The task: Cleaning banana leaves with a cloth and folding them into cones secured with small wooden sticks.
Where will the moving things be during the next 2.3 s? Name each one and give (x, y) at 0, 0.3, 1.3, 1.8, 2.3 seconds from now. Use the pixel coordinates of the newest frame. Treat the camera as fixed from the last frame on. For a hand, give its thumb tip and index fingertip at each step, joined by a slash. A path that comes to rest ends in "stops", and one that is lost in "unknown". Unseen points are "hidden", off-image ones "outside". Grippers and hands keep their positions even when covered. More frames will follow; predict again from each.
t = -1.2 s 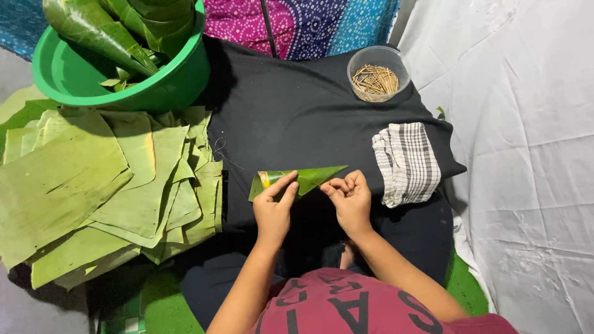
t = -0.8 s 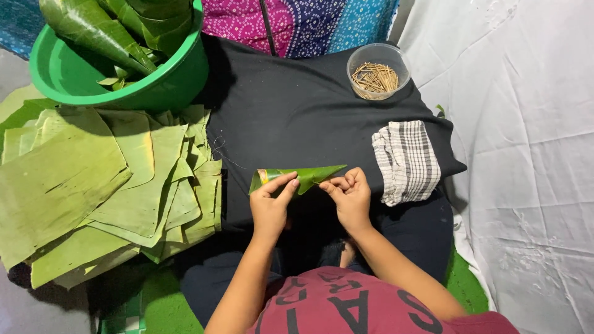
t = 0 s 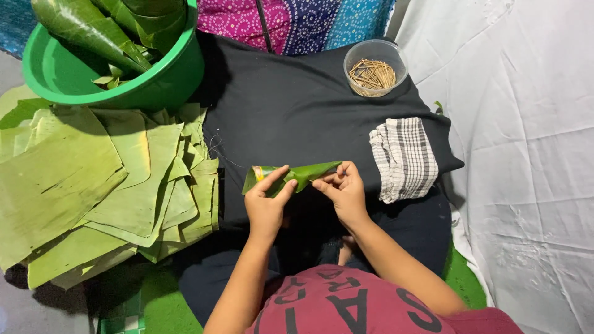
green banana leaf cone: (291, 176) (288, 175) (304, 153) (321, 203) (300, 192)
left hand: (298, 184)/(288, 167) (298, 184)/(286, 166) (288, 190)/(242, 161) (307, 200)/(298, 184) (306, 210)/(287, 183)
right hand: (313, 182)/(339, 174) (314, 180)/(340, 170) (322, 181)/(315, 171) (310, 207)/(309, 186) (314, 200)/(322, 177)

